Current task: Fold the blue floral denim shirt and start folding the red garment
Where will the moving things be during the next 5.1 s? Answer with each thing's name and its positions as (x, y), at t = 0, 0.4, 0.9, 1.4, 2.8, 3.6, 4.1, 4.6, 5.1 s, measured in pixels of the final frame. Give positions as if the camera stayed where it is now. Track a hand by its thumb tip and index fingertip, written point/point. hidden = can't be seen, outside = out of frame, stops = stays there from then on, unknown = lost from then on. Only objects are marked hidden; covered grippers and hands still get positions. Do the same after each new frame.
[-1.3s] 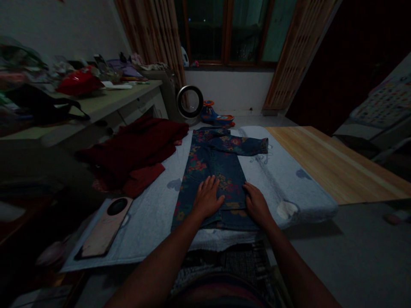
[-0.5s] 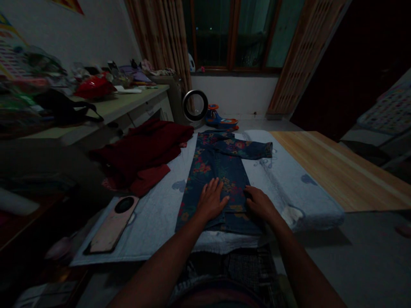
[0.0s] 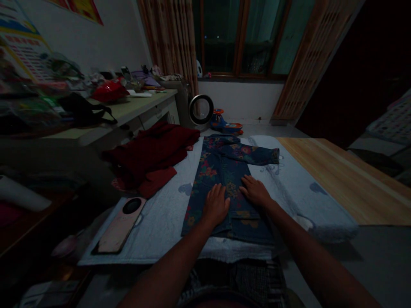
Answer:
left hand: (228, 199)/(225, 188) (219, 194)/(220, 192) (220, 198)/(223, 193) (209, 179)/(211, 169) (211, 148)/(211, 147) (215, 148)/(212, 144) (221, 151)/(219, 145) (219, 145)/(218, 144) (213, 162)/(210, 158)
right hand: (240, 187)/(241, 179) (219, 179)/(213, 172) (218, 173)/(219, 164) (219, 173)/(219, 165) (227, 163)/(224, 164) (269, 152)/(279, 151) (253, 142)/(253, 142) (228, 154)/(225, 153) (218, 176)/(214, 174)

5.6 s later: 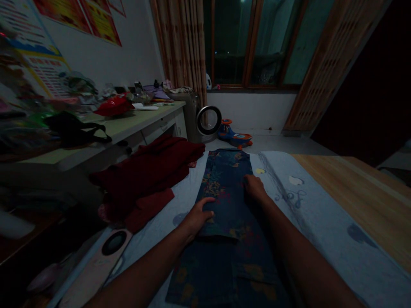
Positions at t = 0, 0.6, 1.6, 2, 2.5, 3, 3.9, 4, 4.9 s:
left hand: (216, 214)/(214, 199) (207, 224)/(209, 208) (221, 168)/(220, 164) (224, 169)/(222, 164) (226, 172)/(223, 167) (226, 172)/(227, 169) (225, 172)/(227, 168) (226, 172)/(226, 167) (221, 168)/(220, 163)
right hand: (245, 183)/(243, 179) (238, 180)/(236, 172) (241, 180)/(240, 180) (240, 180)/(237, 178) (243, 180)/(240, 178) (239, 175)/(236, 177) (227, 186)/(228, 175) stops

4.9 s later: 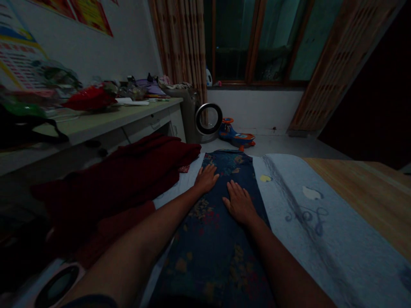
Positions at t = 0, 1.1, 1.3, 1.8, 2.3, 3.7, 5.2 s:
blue floral denim shirt: (225, 216) (223, 230) (222, 227) (223, 227) (225, 234) (223, 244) (223, 234)
left hand: (218, 175)/(217, 168) (208, 289)/(226, 269) (206, 289)/(227, 274) (207, 292)/(228, 278) (212, 303)/(221, 293) (187, 296)/(201, 286) outside
right hand: (223, 198)/(227, 184) (215, 211)/(213, 193) (209, 221)/(208, 203) (218, 194)/(222, 181) (212, 244)/(212, 217) outside/(214, 295) (207, 219)/(208, 205)

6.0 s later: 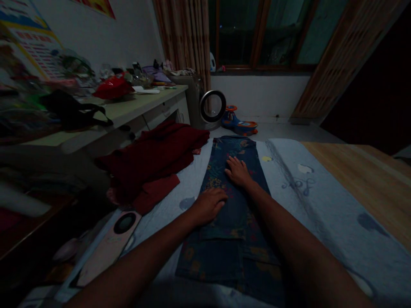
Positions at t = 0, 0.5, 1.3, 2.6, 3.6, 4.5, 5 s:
left hand: (224, 203)/(230, 201) (222, 175)/(223, 167) (226, 149)/(226, 146) (232, 154)/(230, 149) (235, 148)/(227, 144) (241, 174)/(234, 161) (242, 175)/(234, 161)
right hand: (226, 170)/(226, 161) (226, 173)/(225, 164) (226, 173)/(225, 164) (232, 170)/(237, 161) unknown

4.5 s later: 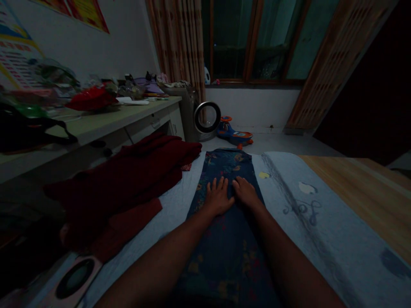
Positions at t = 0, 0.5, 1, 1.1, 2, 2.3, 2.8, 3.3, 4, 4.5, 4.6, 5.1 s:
blue floral denim shirt: (227, 210) (226, 210) (227, 209) (226, 208) (226, 209) (227, 210) (227, 217) (227, 218) (228, 221) (227, 220) (227, 219) (227, 222)
left hand: (235, 197)/(228, 180) (237, 198)/(228, 180) (237, 198)/(230, 180) (237, 198)/(230, 180) (237, 198)/(229, 180) (230, 191)/(228, 179) (220, 214)/(222, 200) (221, 215)/(219, 200) (230, 272)/(221, 234) (231, 272)/(219, 234) unknown
right hand: (233, 182)/(233, 179) (229, 173)/(231, 168) (242, 163)/(239, 161) (241, 160)/(241, 160) (233, 168)/(236, 162) (234, 168)/(235, 162) (225, 212)/(224, 197) (232, 208)/(239, 194) (222, 234)/(227, 214) (232, 232)/(238, 214) (237, 234)/(242, 215) (229, 242)/(232, 222)

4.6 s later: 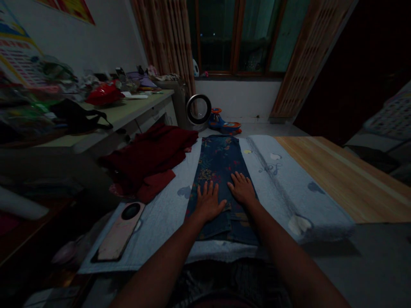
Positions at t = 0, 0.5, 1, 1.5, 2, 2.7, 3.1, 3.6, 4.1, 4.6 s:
right hand: (228, 183)/(232, 175) (224, 187)/(225, 179) (226, 194)/(228, 182) (238, 198)/(238, 190) (237, 201)/(238, 189) (224, 185)/(226, 175) (230, 178)/(234, 172) (225, 175)/(221, 168) (223, 173)/(227, 165) (229, 171)/(237, 165)

